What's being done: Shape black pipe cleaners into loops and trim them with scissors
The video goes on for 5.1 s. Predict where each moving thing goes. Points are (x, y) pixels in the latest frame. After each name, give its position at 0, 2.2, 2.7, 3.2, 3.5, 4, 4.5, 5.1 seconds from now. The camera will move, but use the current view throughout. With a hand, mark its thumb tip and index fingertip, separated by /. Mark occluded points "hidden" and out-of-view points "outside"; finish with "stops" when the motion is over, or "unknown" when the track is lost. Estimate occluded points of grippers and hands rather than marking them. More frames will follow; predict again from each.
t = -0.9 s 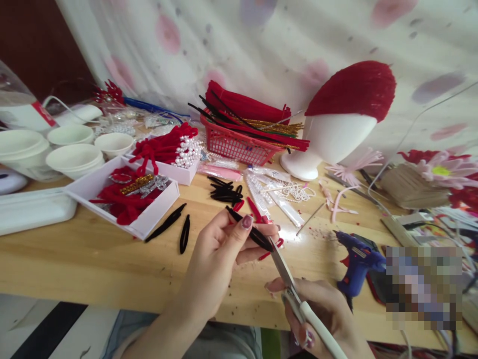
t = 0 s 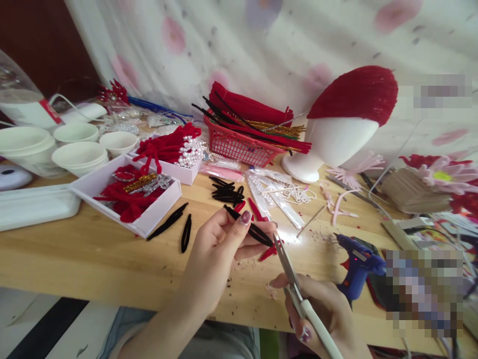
white-handled scissors: (298, 296) (312, 285) (306, 278) (313, 276) (314, 272) (289, 291) (289, 299) (286, 292)
black pipe cleaner loop: (249, 226) (223, 218) (249, 254) (260, 268) (259, 263) (239, 232) (237, 232) (241, 235)
left hand: (257, 210)/(253, 222) (221, 218)/(218, 206) (263, 253)/(247, 244) (274, 271)/(260, 260) (270, 263)/(259, 252) (246, 220)/(249, 231) (247, 218)/(248, 232) (254, 223)/(249, 232)
right hand: (297, 331)/(274, 290) (315, 307)/(283, 279) (295, 292)/(281, 268) (279, 282)/(284, 265) (279, 273)/(284, 261) (265, 308)/(269, 297) (262, 315)/(274, 316) (263, 316)/(268, 300)

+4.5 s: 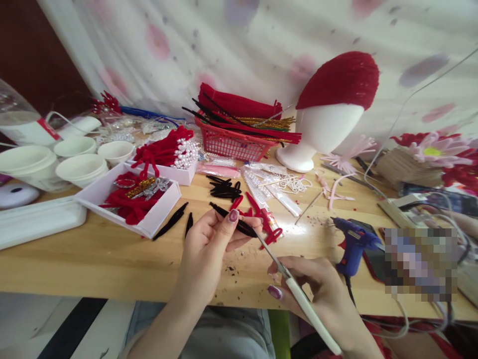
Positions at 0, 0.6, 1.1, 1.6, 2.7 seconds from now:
white-handled scissors: (288, 277) (285, 272) (284, 274) (273, 262) (239, 232)
black pipe cleaner loop: (234, 220) (238, 223) (237, 224) (268, 244) (235, 222)
left hand: (241, 207)/(244, 220) (248, 210)/(245, 220) (244, 211)/(245, 220) (273, 230)/(273, 226) (233, 215)/(228, 217)
right hand: (263, 293)/(276, 294) (265, 294)/(269, 282) (263, 295)/(271, 287) (257, 268)/(260, 245) (352, 186)/(349, 179)

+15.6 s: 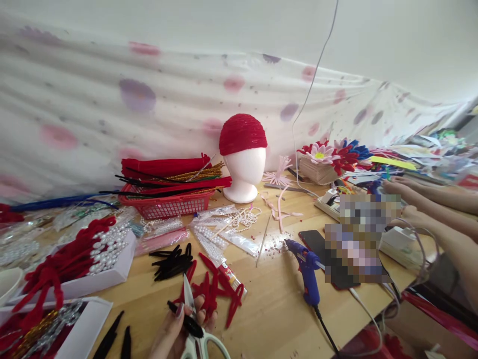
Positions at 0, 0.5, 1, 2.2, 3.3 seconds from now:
white-handled scissors: (193, 329) (190, 332) (185, 335) outside outside
black pipe cleaner loop: (186, 320) (182, 315) (177, 309) (145, 330) (157, 324)

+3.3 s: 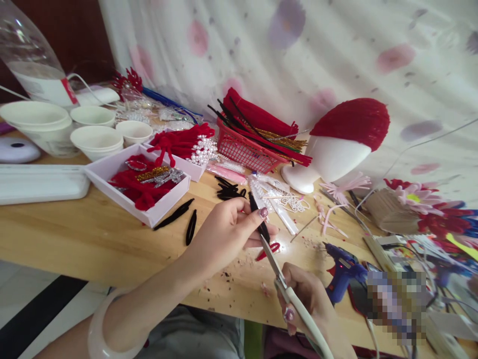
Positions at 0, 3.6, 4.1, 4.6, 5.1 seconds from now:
white-handled scissors: (283, 284) (314, 268) (318, 250) (303, 252) (317, 247)
black pipe cleaner loop: (259, 217) hidden (196, 213) stops
black pipe cleaner loop: hidden (256, 197) (267, 254) (252, 259) (259, 251)
left hand: (270, 207)/(263, 219) (245, 204)/(246, 204) (251, 263)/(260, 267) (240, 245)/(244, 258) (224, 237)/(232, 212)
right hand: (282, 311)/(285, 299) (291, 268)/(284, 258) (283, 243)/(288, 244) (268, 249)/(276, 250) (281, 239)/(288, 246)

